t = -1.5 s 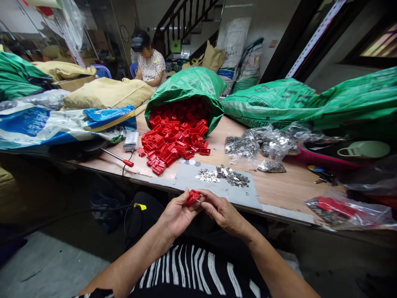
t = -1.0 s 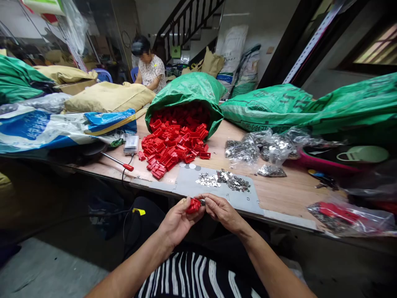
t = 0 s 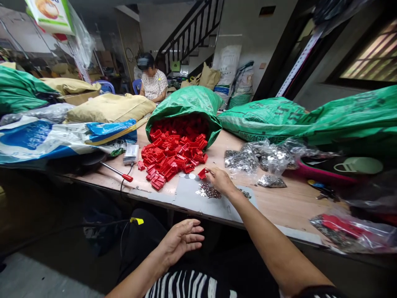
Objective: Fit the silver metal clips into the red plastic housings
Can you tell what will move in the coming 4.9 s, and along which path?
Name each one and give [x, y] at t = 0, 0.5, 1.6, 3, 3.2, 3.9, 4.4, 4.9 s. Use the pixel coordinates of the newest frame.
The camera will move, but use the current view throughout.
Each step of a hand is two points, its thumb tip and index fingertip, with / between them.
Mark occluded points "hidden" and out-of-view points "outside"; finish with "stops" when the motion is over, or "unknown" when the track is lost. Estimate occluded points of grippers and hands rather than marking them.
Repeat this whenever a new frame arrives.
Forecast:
red plastic housing: [203, 174] [202, 236] [202, 234] [201, 223] stops
small yellow-handled screwdriver: [208, 219] [211, 222] [242, 211] [216, 221] [216, 221] [222, 222] [218, 220] [219, 220]
left hand: [193, 221]/[198, 222] [200, 235]/[203, 226] [203, 235]/[200, 224] [204, 227]/[203, 213] stops
right hand: [207, 174]/[203, 172] [213, 220]/[208, 220] [237, 212]/[234, 209] [211, 220]/[209, 221] [210, 222]/[207, 224] [211, 221]/[213, 224] [209, 218]/[212, 224] [210, 220]/[214, 227]

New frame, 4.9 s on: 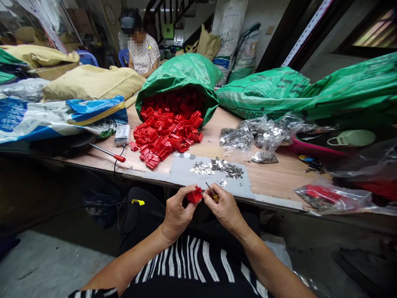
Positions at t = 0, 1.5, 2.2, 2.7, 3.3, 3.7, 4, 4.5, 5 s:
red plastic housing: [195, 195] [197, 199] [187, 187] [188, 187] [188, 187] [190, 188] [191, 188] [193, 189] [189, 182]
small yellow-handled screwdriver: [213, 193] [212, 195] hidden hidden [201, 188] [202, 188] [203, 188] [204, 189] [201, 186]
left hand: [196, 200]/[197, 188] [199, 206]/[194, 193] [189, 189]/[184, 179] [188, 187]/[186, 177] [188, 184]/[188, 173] [190, 186]/[191, 175] [192, 187]/[192, 175] [195, 193]/[194, 177] [193, 188]/[196, 176]
right hand: [204, 193]/[207, 199] [204, 198]/[207, 198] [208, 172]/[207, 173] [210, 168]/[208, 170] [196, 190]/[196, 194] [200, 191]/[196, 194] [200, 193]/[195, 195] [199, 194]/[201, 189] [201, 188]/[196, 184]

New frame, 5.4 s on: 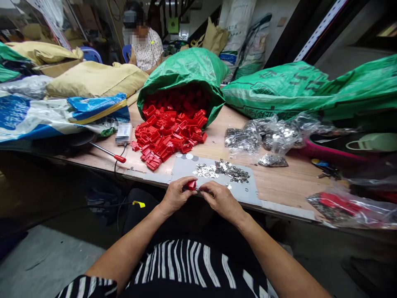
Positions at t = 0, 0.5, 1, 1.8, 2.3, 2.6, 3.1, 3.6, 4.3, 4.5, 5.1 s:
red plastic housing: [192, 185] [191, 186] [192, 186] [189, 190] [192, 196] [192, 199] hidden hidden hidden hidden hidden
red plastic housing: hidden hidden hidden hidden hidden hidden hidden hidden [186, 211] [191, 208] [192, 199]
small yellow-handled screwdriver: [202, 190] [202, 191] [203, 190] [202, 195] [203, 196] [200, 187] [198, 175] [200, 189] [204, 217] [234, 195] [241, 191]
left hand: [195, 191]/[198, 179] [196, 191]/[199, 180] [196, 191]/[198, 180] [192, 186]/[189, 187] [188, 186]/[192, 189] [188, 190]/[191, 194] [187, 203]/[184, 195] [185, 202]/[184, 197] [186, 197]/[191, 198] [192, 203]/[190, 197] [196, 206]/[190, 192]
right hand: [203, 192]/[199, 191] [204, 192]/[199, 191] [203, 190]/[199, 192] [205, 197]/[197, 185] [201, 198]/[193, 190] [201, 194]/[193, 196] [191, 177]/[187, 172] [181, 159]/[180, 154] [200, 222]/[191, 215] [226, 195]/[225, 195] [231, 187]/[231, 189]

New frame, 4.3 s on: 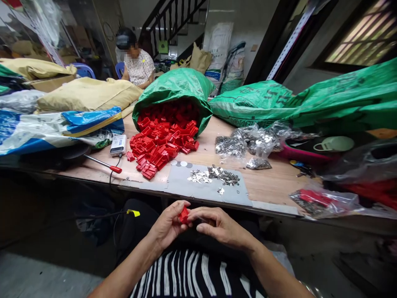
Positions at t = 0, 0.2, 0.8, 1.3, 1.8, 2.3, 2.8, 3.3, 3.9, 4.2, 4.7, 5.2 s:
red plastic housing: [184, 216] [188, 212] [188, 204] [189, 202] [191, 206] [191, 205] [194, 213] [196, 214] [181, 200] [181, 200] [182, 198] [185, 197]
small yellow-handled screwdriver: [201, 219] [226, 197] [232, 193] [237, 189] [205, 204] [207, 199] [208, 205] [207, 207] [210, 182] [210, 181] [209, 178] [200, 197]
silver metal clip: [221, 191] [221, 191] [220, 188] [228, 184] [198, 203] hidden hidden hidden hidden hidden hidden hidden
left hand: [183, 202]/[187, 203] [188, 207]/[187, 202] [193, 210]/[186, 197] [194, 208]/[189, 195] [196, 212]/[193, 197] [196, 212]/[192, 197] [199, 218]/[198, 204] [201, 220]/[198, 206] [186, 203]/[181, 194] [186, 203]/[181, 194] [185, 199]/[181, 189] [186, 196]/[185, 184]
right hand: [197, 224]/[188, 219] [220, 198]/[218, 198] [224, 190]/[223, 192] [228, 187]/[227, 186] [201, 205]/[198, 206] [202, 201]/[199, 202] [197, 208]/[205, 207] [201, 213]/[203, 208] [203, 183]/[202, 183] [201, 179]/[201, 180] [203, 182]/[201, 181] [193, 199]/[195, 203]

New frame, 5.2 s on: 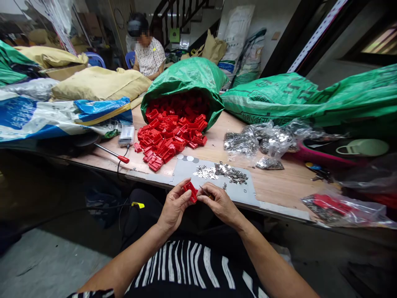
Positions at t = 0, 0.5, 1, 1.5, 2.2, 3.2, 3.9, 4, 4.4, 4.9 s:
red plastic housing: [190, 192] [193, 192] [189, 186] [192, 184] [191, 184] [191, 191] [190, 195] [189, 195] [188, 200] hidden
small yellow-handled screwdriver: [205, 193] [205, 194] [206, 190] [203, 189] [203, 190] [202, 195] [200, 194] [199, 194] [196, 194] hidden
left hand: [192, 191]/[191, 179] [193, 190]/[194, 178] [195, 191]/[193, 177] [195, 190]/[199, 179] [195, 190]/[197, 180] [189, 185]/[187, 188] [185, 186]/[191, 189] [185, 187]/[191, 189] [186, 192]/[186, 197] [184, 200]/[184, 195]
right hand: [198, 194]/[200, 198] [199, 199]/[199, 196] [206, 191]/[200, 185] [203, 190]/[199, 189] [203, 191]/[198, 190] [202, 199]/[195, 185] [199, 197]/[191, 188] [199, 195]/[190, 188] [197, 188]/[190, 185] [166, 180]/[163, 171]

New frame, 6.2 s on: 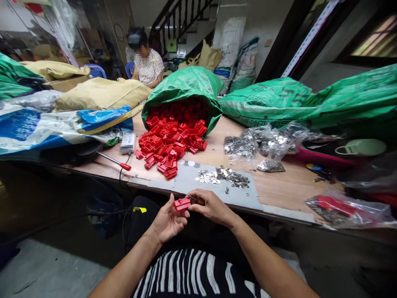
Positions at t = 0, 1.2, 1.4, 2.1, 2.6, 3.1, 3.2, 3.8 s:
red plastic housing: [182, 204] [195, 204] [194, 203] [197, 207] [197, 209] [200, 215] stops
small yellow-handled screwdriver: hidden [236, 194] [230, 199] [212, 208] [223, 204] [213, 207] stops
silver metal clip: [227, 190] [223, 190] [216, 196] [205, 205] hidden hidden hidden hidden
left hand: [174, 195]/[188, 205] [198, 205]/[194, 191] [200, 207]/[192, 197] [203, 214]/[201, 198] [203, 215]/[200, 200] [206, 220]/[205, 206] [206, 221]/[206, 206] [208, 224]/[208, 210]
right hand: [188, 207]/[185, 199] [226, 192]/[225, 191] [220, 198]/[218, 197] [208, 209]/[203, 208] [212, 204]/[209, 203] [204, 210]/[210, 210] [204, 211]/[210, 211] [208, 217]/[209, 212]

